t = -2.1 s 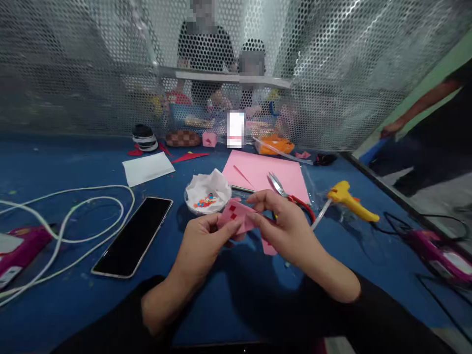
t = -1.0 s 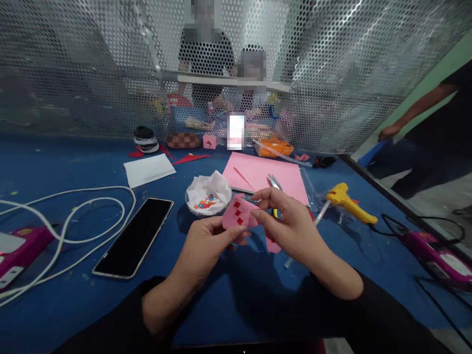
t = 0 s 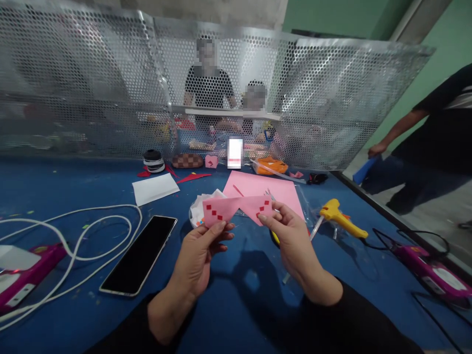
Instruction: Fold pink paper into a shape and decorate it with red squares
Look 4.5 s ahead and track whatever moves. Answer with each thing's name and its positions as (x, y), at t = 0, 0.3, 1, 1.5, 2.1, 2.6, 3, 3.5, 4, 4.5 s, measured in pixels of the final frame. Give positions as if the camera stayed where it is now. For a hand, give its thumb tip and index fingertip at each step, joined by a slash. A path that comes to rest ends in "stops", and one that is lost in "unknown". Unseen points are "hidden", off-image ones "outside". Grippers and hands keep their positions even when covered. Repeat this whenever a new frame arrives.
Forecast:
pink paper glasses with red squares: (237, 206) (235, 208) (234, 207) (241, 205) (229, 216) (175, 170) (184, 168) (192, 163) (188, 158) (186, 166)
left hand: (229, 221)/(228, 223) (226, 218)/(224, 222) (223, 217)/(222, 223) (203, 212)/(193, 201) (223, 215)/(222, 224) (169, 171)/(171, 174) (181, 168)/(180, 165) (183, 161)/(186, 164) (185, 157)/(185, 158) (187, 167)/(186, 165)
right hand: (258, 213)/(265, 202) (256, 216)/(261, 205) (256, 215)/(261, 203) (266, 209)/(273, 198) (249, 230)/(248, 235) (252, 227)/(249, 220) (245, 235)/(241, 236) (249, 188)/(248, 184) (239, 154)/(248, 173) (257, 184)/(260, 182)

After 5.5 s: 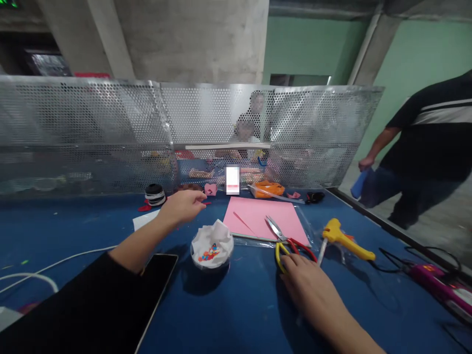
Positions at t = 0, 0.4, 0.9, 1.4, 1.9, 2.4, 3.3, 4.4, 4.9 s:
large pink paper sheet: (257, 216) (257, 216) (257, 216) (258, 214) (242, 209) (286, 246) (310, 340) (285, 341) (301, 330)
left hand: (205, 204)/(207, 200) (257, 282)/(260, 274) (255, 276)/(259, 280) (259, 281)/(260, 285) (258, 279)/(262, 281) (226, 247)/(222, 251) (277, 329)/(247, 263) (248, 328)/(247, 309) (230, 325)/(227, 307)
right hand: (287, 271)/(280, 266) (287, 267)/(283, 263) (243, 228)/(245, 218) (243, 226)/(246, 217) (242, 191)/(244, 189) (314, 236)/(308, 241) (329, 302)/(322, 304) (313, 269)/(307, 295) (323, 280)/(332, 286)

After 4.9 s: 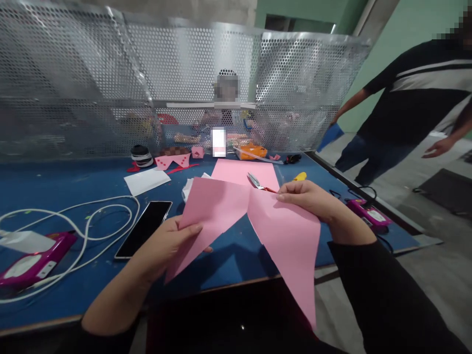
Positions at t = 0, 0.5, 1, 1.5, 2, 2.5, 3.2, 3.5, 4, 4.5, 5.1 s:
large pink paper sheet: (249, 211) (241, 211) (256, 231) (246, 243) (229, 248) (226, 249) (220, 252) (216, 251) (200, 223) (205, 245) (202, 275)
scissors with yellow and red handles: (261, 187) (261, 187) (261, 187) (261, 187) (263, 191) (260, 189) (278, 163) (287, 219) (299, 232) (290, 251) (283, 247)
left hand: (209, 225)/(209, 224) (203, 224)/(200, 222) (212, 175)/(213, 162) (246, 224)/(243, 231) (235, 228)/(230, 234) (230, 229)/(230, 233) (227, 234)/(226, 241) (219, 240)/(225, 243) (203, 199)/(206, 208) (221, 254)/(225, 239) (227, 235)/(221, 236)
right hand: (273, 196)/(281, 203) (276, 212)/(280, 215) (257, 211)/(253, 212) (261, 215)/(255, 220) (263, 196)/(266, 190) (261, 193)/(264, 188) (272, 163)/(277, 159) (277, 230)/(268, 212) (284, 239)/(282, 219) (278, 252)/(272, 230) (272, 249)/(266, 229)

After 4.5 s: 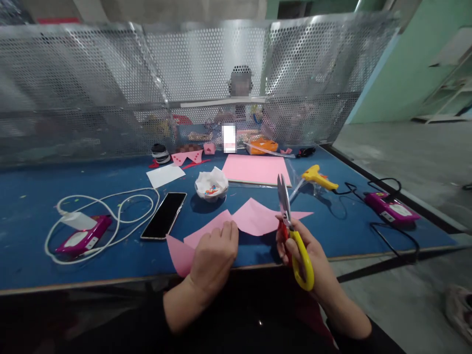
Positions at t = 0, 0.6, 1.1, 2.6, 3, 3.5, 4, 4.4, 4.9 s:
large pink paper sheet: (214, 228) (211, 255) (233, 232) (244, 243) (243, 246) (242, 246) (241, 240) stops
scissors with yellow and red handles: (291, 232) (281, 229) (293, 230) (269, 236) (268, 237) (265, 238) (266, 238) (266, 239) (261, 238)
left hand: (228, 238)/(233, 226) (235, 222)/(229, 223) (222, 188)/(217, 192) (238, 220)/(231, 217) (238, 222)/(230, 218) (236, 222)/(231, 218) (230, 215)/(227, 218) (229, 215)/(226, 220) (230, 216)/(227, 222)
right hand: (281, 236)/(277, 218) (275, 233)/(272, 217) (285, 242)/(278, 218) (269, 262)/(260, 235) (270, 260)/(259, 241) (269, 259)/(260, 250) (269, 260)/(262, 248) (268, 268)/(262, 251) (263, 263)/(257, 246)

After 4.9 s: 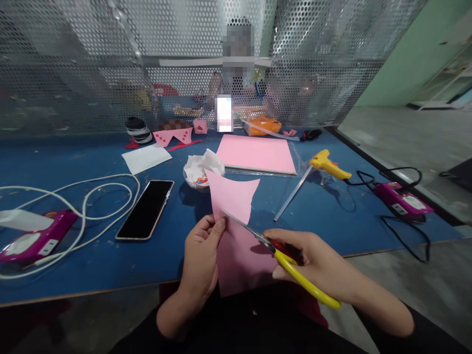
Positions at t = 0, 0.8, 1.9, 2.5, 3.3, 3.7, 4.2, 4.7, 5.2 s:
large pink paper sheet: (240, 248) (239, 246) (236, 245) (235, 260) (209, 264) (210, 258) (210, 257) (211, 255) (220, 230)
small pink paper offcut: hidden hidden hidden (235, 204) (235, 204) (231, 210) (235, 206) (271, 154) (271, 157)
scissors with yellow and red handles: (275, 252) (274, 252) (265, 243) (282, 215) (256, 157) stops
left hand: (229, 216)/(224, 221) (227, 215)/(223, 221) (226, 217)/(224, 221) (210, 213)/(208, 219) (176, 208)/(178, 213) (179, 209)/(178, 213) (180, 210)/(177, 214) (181, 208)/(176, 211) (172, 200)/(189, 206)
right hand: (270, 272)/(261, 249) (267, 273)/(260, 257) (256, 259)/(250, 252) (268, 225)/(263, 209) (253, 161)/(255, 153) (237, 209)/(237, 197) (241, 201)/(239, 193) (257, 138)/(256, 136) (234, 221)/(238, 224)

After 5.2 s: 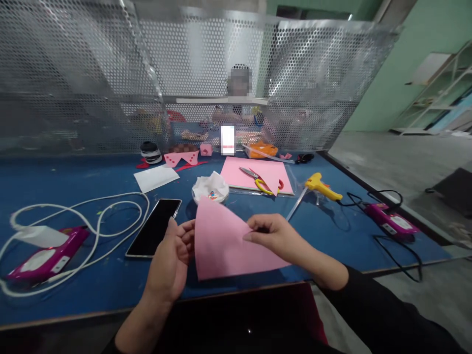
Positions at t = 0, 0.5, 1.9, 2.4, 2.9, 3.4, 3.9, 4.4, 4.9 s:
large pink paper sheet: (229, 246) (240, 263) (231, 238) (230, 239) (231, 239) (231, 239) (231, 239) (232, 240) (233, 236)
left hand: (189, 218)/(200, 223) (210, 260)/(224, 255) (202, 259)/(197, 265) (204, 256)/(196, 266) (205, 256)/(197, 265) (205, 254)/(198, 266) (203, 256)/(197, 267) (211, 261)/(203, 235) (238, 295)/(230, 250)
right hand: (241, 237)/(244, 241) (254, 244)/(240, 241) (249, 241)/(250, 230) (251, 239)/(252, 223) stops

